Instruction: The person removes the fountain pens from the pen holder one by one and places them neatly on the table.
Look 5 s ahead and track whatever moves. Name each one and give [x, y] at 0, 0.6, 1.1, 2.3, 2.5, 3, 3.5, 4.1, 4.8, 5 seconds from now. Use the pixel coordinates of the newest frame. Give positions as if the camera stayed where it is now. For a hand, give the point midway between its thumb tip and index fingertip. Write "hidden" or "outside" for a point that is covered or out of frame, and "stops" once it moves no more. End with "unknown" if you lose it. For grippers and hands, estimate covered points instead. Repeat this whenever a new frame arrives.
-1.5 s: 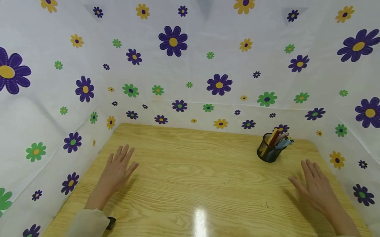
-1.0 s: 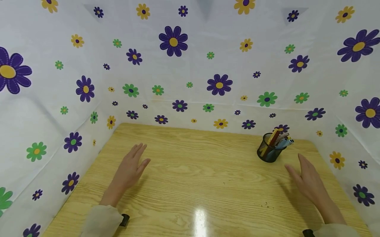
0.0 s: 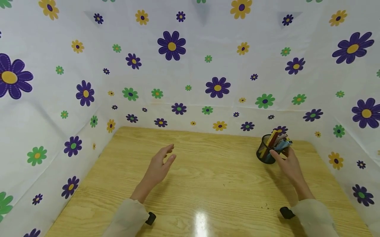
black mesh pen holder: [268, 151] [267, 151] [264, 152] [244, 160] [241, 162] [235, 169] [233, 170] [225, 169] [210, 168] [206, 168]
left hand: [176, 149] [192, 150] [205, 152] [224, 153] [227, 154] [231, 153] [228, 153] [221, 152] [206, 150] [201, 151]
right hand: [276, 145] [277, 144] [273, 144] [252, 151] [250, 153] [244, 157] [241, 157] [234, 157] [218, 157] [213, 157]

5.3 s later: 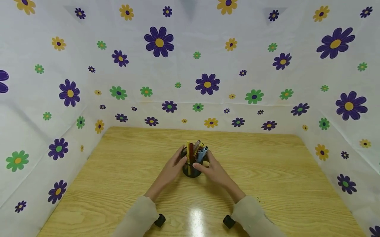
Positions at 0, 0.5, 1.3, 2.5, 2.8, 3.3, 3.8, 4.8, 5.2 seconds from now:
light blue fountain pen: hidden hidden hidden [196, 153] [195, 153] [195, 153] [203, 145] [222, 142] [230, 143]
right hand: [199, 153] [192, 154] [192, 154] [197, 150] [198, 150] [199, 147] [208, 139] [231, 135] [238, 135]

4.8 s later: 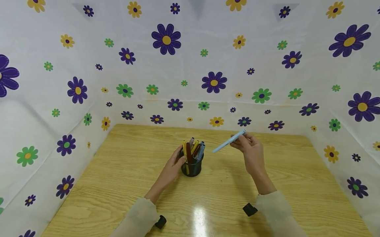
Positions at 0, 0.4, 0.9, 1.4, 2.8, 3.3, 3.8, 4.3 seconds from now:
light blue fountain pen: [229, 142] [236, 143] [242, 146] [239, 151] [222, 168] [218, 170] [216, 171] [214, 173]
right hand: [237, 134] [245, 135] [250, 138] [245, 142] [226, 156] [222, 157] [220, 158] [217, 161]

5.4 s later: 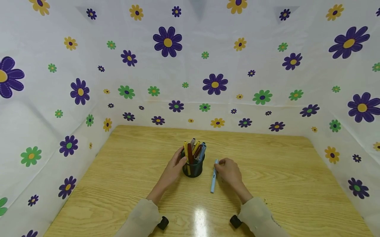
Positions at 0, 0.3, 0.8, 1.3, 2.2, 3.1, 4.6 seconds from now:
blue fountain pen: [202, 153] [202, 153] [202, 153] [202, 153] [201, 152] [205, 150] [226, 147]
right hand: [218, 162] [218, 160] [212, 154] [204, 150] [201, 150] [208, 144] [232, 140]

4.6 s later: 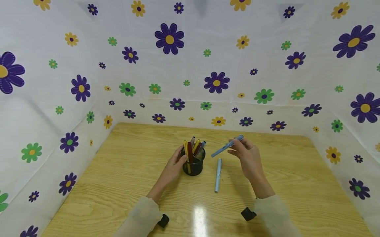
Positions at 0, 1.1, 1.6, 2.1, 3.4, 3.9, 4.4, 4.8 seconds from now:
blue fountain pen: [227, 146] [251, 158] [249, 164] [239, 171] [228, 176] [226, 177] [224, 180] [224, 180]
right hand: [233, 139] [254, 149] [250, 152] [241, 158] [230, 162] [230, 162] [228, 157] [217, 150]

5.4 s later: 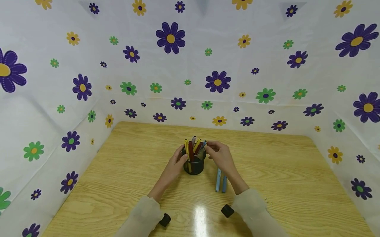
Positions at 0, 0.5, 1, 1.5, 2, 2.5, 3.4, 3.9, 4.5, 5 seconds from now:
blue fountain pen: [204, 145] [203, 144] [204, 145] [209, 146] [233, 142] [256, 152] [253, 162] [245, 168] [240, 173] [237, 175]
right hand: [206, 144] [201, 144] [203, 144] [215, 138] [242, 136] [264, 144] [256, 151] [249, 155] [244, 158] [240, 160]

